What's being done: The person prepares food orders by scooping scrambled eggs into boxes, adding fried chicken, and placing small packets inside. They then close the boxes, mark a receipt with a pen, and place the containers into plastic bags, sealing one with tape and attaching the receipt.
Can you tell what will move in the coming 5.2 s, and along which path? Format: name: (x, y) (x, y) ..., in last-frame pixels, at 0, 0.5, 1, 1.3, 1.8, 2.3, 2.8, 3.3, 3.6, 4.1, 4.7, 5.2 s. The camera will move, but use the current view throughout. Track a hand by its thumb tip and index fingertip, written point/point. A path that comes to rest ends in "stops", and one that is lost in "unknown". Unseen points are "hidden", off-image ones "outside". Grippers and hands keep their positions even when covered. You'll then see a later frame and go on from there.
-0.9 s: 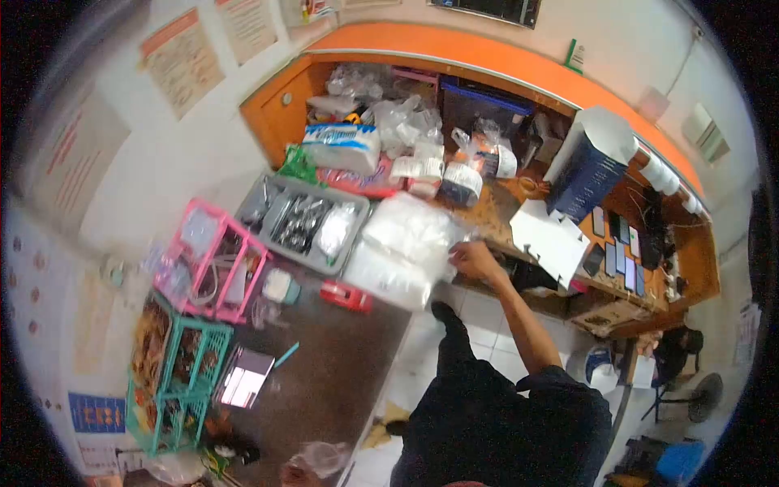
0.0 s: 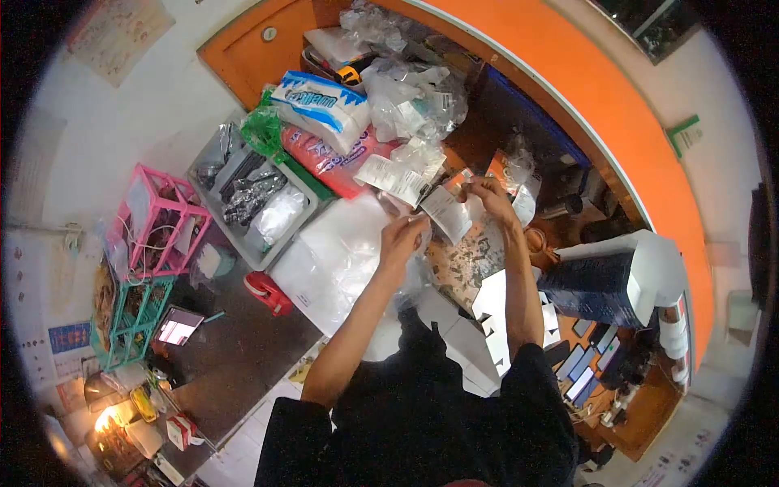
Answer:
small clear plastic bag with sauce cup: (414, 247) (418, 229) (454, 231) (456, 225) (458, 213) (454, 218) (460, 222) (466, 224) (462, 219) (448, 210) (450, 211) (460, 218)
left hand: (426, 224)/(429, 225) (456, 207)/(453, 206) (448, 197)/(438, 205) (475, 224)/(472, 210) (464, 221)/(457, 201) (444, 200)/(449, 199) (449, 204)/(454, 196) (457, 208)/(463, 202) (460, 191)/(465, 195) (454, 198)/(455, 191) (446, 228)/(447, 227) (457, 203)/(463, 197)
right hand: (469, 187)/(466, 195) (464, 204)/(456, 193) (425, 218)/(416, 208) (465, 217)/(458, 207) (459, 198)/(461, 194) (469, 219)/(462, 198) (469, 203)/(468, 190) (474, 202)/(470, 184) (474, 209)/(473, 204) (456, 194)/(453, 183) (453, 174)/(453, 168) (462, 193)/(465, 189)

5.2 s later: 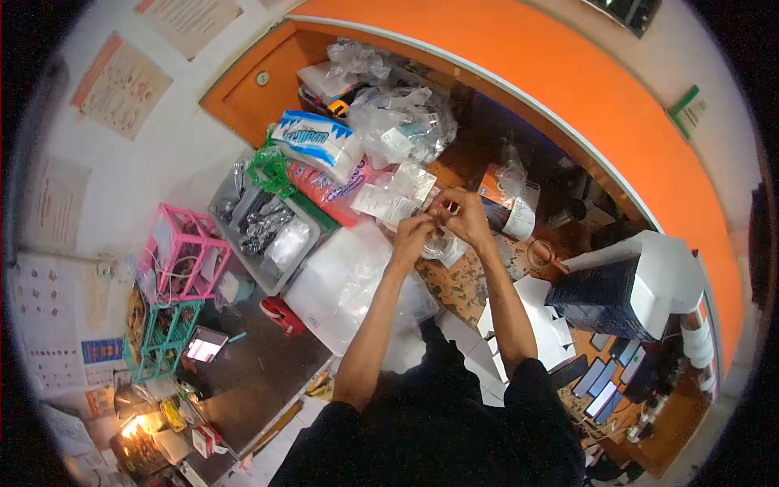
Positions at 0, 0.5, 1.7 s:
left hand: (434, 226)/(440, 219) (428, 212)/(431, 211) (442, 247)/(436, 240)
right hand: (435, 216)/(437, 212) (438, 212)/(442, 209) (458, 192)/(456, 186)

